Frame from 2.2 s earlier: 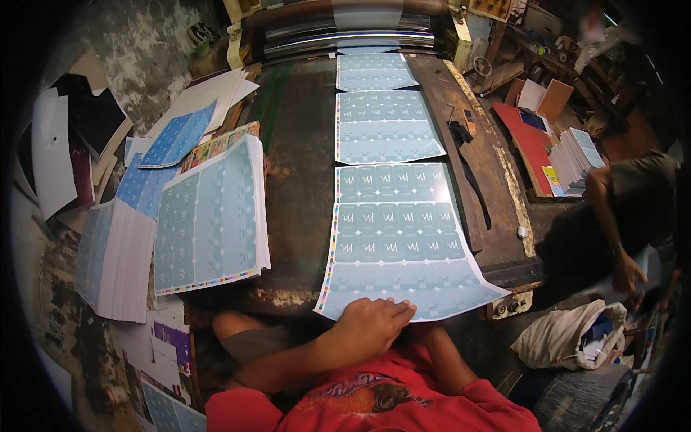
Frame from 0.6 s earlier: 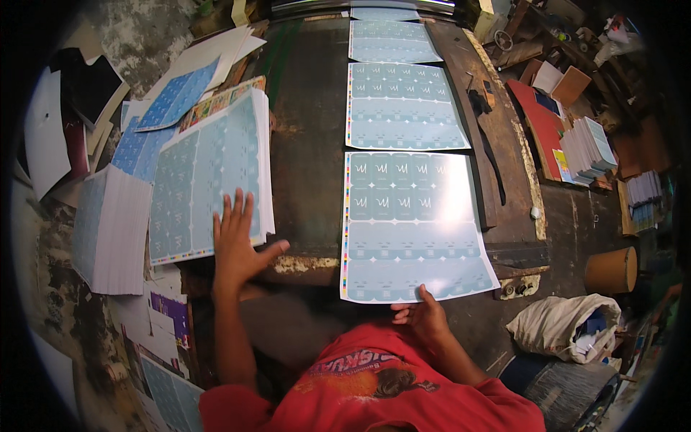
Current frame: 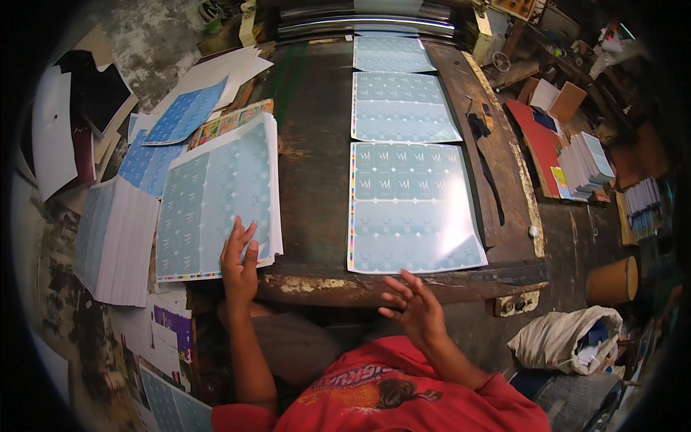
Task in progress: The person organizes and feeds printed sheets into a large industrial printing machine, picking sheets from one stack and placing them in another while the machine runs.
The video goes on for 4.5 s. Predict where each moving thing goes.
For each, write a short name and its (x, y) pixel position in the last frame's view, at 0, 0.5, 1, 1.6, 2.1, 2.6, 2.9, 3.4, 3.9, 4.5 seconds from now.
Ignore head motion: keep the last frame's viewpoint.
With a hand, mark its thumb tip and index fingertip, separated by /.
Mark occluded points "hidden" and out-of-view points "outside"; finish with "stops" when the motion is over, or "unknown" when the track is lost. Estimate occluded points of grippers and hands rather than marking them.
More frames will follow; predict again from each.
light blue printed sheet: (216, 202) (219, 205) (337, 205) (410, 242) (396, 205) (388, 146) stops
light blue printed sheet: hidden hidden (210, 205) (210, 205) (197, 210) (352, 238) (402, 255) (411, 258) (411, 220) (320, 142)
light blue printed sheet: hidden hidden hidden hidden hidden (211, 205) (211, 205) (213, 202) (209, 201) (391, 253)
left hand: (252, 241)/(244, 219) (243, 250)/(247, 240) (339, 315)/(337, 305) (276, 260)/(263, 235) (230, 244)/(245, 237) (349, 326)/(347, 299) (291, 274)/(255, 230) (250, 246)/(250, 232) (235, 248)/(245, 238) (337, 313)/(332, 283)
right hand: (420, 281)/(401, 274) outside (387, 262)/(378, 266) (410, 303)/(395, 308) (427, 261)/(406, 265) (411, 280)/(400, 278) (415, 312)/(404, 316) (425, 316)/(407, 321) (429, 286)/(417, 280) (414, 300)/(405, 296)

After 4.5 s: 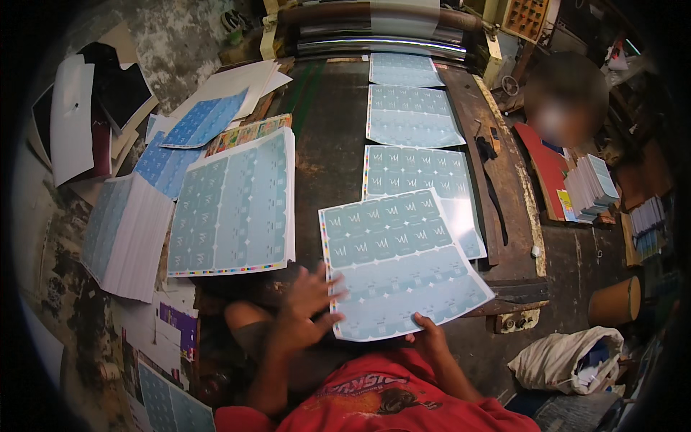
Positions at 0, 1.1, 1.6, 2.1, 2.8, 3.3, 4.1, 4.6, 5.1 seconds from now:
light blue printed sheet: (399, 265) (397, 261) (402, 60) stops
light blue printed sheet: (231, 207) (231, 207) (216, 221) (216, 225) (254, 215) (409, 254) (425, 203) (426, 175) (398, 75)
light blue printed sheet: hidden hidden hidden hidden (179, 226) (179, 226) (238, 203) (232, 206) (353, 206)
left hand: (345, 319)/(342, 291) (274, 246)/(266, 230) (288, 250)/(272, 232) (288, 252)/(274, 236) (315, 285)/(315, 271) (287, 261)/(264, 236) (276, 263)/(272, 248) (259, 258)/(262, 258) (326, 303)/(317, 281)
right hand: (418, 314)/(410, 310) (443, 318)/(421, 320) (466, 295)/(454, 281) outside (420, 276)/(402, 278) (416, 313)/(405, 320) (428, 246)/(410, 254) (427, 215)/(409, 220) (384, 259)/(374, 264)

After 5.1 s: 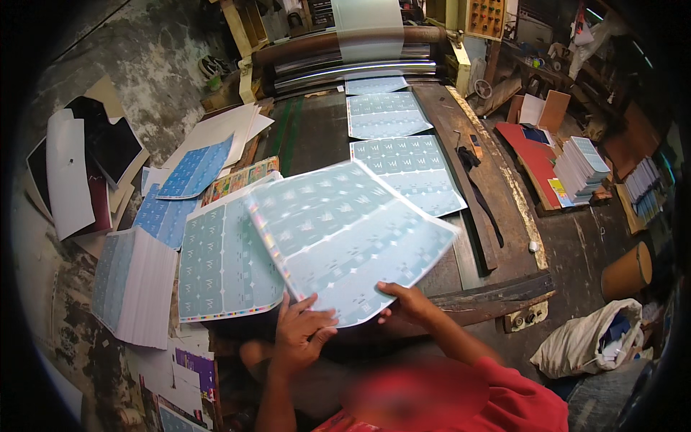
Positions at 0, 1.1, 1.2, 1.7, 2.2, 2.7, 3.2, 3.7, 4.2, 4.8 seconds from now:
light blue printed sheet: (345, 238) (380, 88) stops
light blue printed sheet: (221, 259) (252, 247) (297, 238) (417, 283) (422, 282) (426, 157) stops
light blue printed sheet: hidden hidden (201, 264) (201, 264) (233, 250) (287, 242) (406, 289) (424, 306) (431, 282) (442, 242)
light blue printed sheet: hidden hidden hidden hidden hidden (200, 266) (200, 266) (237, 251) (242, 243) (254, 227)
left hand: (334, 331)/(323, 311) (275, 300)/(284, 298) (309, 318)/(313, 319) (308, 315)/(276, 274) (273, 295)/(276, 286) (307, 315)/(312, 313) (313, 317)/(303, 295) (287, 304)/(279, 290) (260, 294)/(263, 288) (252, 283)/(253, 283)
right hand: (384, 282)/(376, 288) (427, 276)/(414, 280) (422, 279)/(406, 280) (428, 338)/(420, 342) (442, 335)/(425, 339) (448, 318)/(438, 311) (432, 340)/(425, 338) (436, 363)/(424, 367) (433, 340)/(418, 344) (420, 304)/(413, 299)

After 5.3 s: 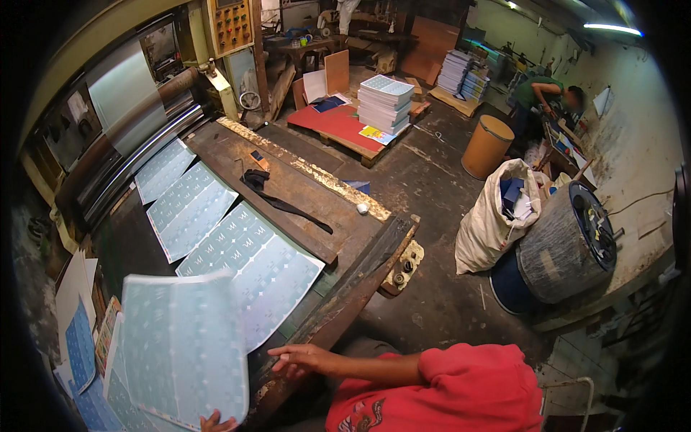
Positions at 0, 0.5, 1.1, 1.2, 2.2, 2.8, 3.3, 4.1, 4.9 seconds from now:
light blue printed sheet: (184, 346) (242, 338) (211, 347) (211, 346) (97, 274) stops
light blue printed sheet: hidden (137, 394) (134, 399) (134, 400) (198, 364) (251, 352) (225, 341) (158, 282) (158, 282)
light blue printed sheet: hidden hidden hidden hidden (133, 405) (135, 401) (137, 404) (134, 404) (282, 330)
left hand: (223, 431)/(232, 423) (204, 421)/(181, 411) (179, 418)/(165, 410) (180, 417)/(169, 410) (273, 422)/(266, 414) (193, 418)/(183, 411) (181, 414)/(172, 406) (180, 425)/(185, 416) (204, 416)/(186, 407)
right hand: (284, 357)/(271, 355) (334, 367)/(333, 375) (332, 349)/(324, 360) (330, 347)/(322, 358) (298, 350)/(292, 350) (345, 368)/(344, 377) (323, 339)/(318, 350) (301, 326)/(294, 323) (340, 362)/(338, 369)

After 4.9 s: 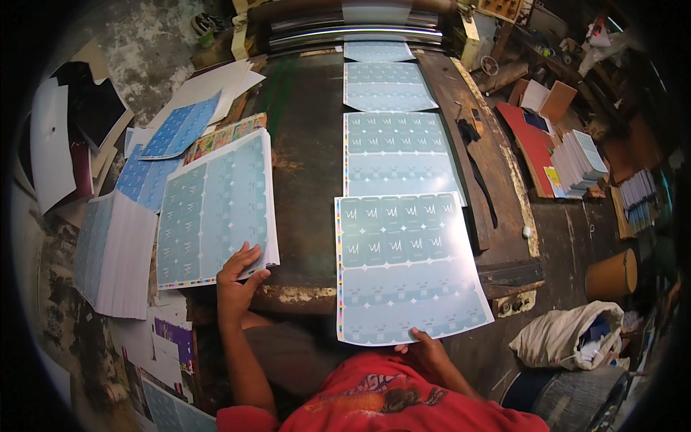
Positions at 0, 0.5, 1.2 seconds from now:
light blue printed sheet: (408, 268) (408, 248) (431, 198)
light blue printed sheet: (214, 214) (212, 215) (336, 230)
left hand: (270, 274)/(260, 254) (248, 253)/(252, 248) (330, 310)/(335, 313)
right hand: (413, 329)/(402, 332) (426, 307)/(409, 309) (426, 289)/(410, 281)

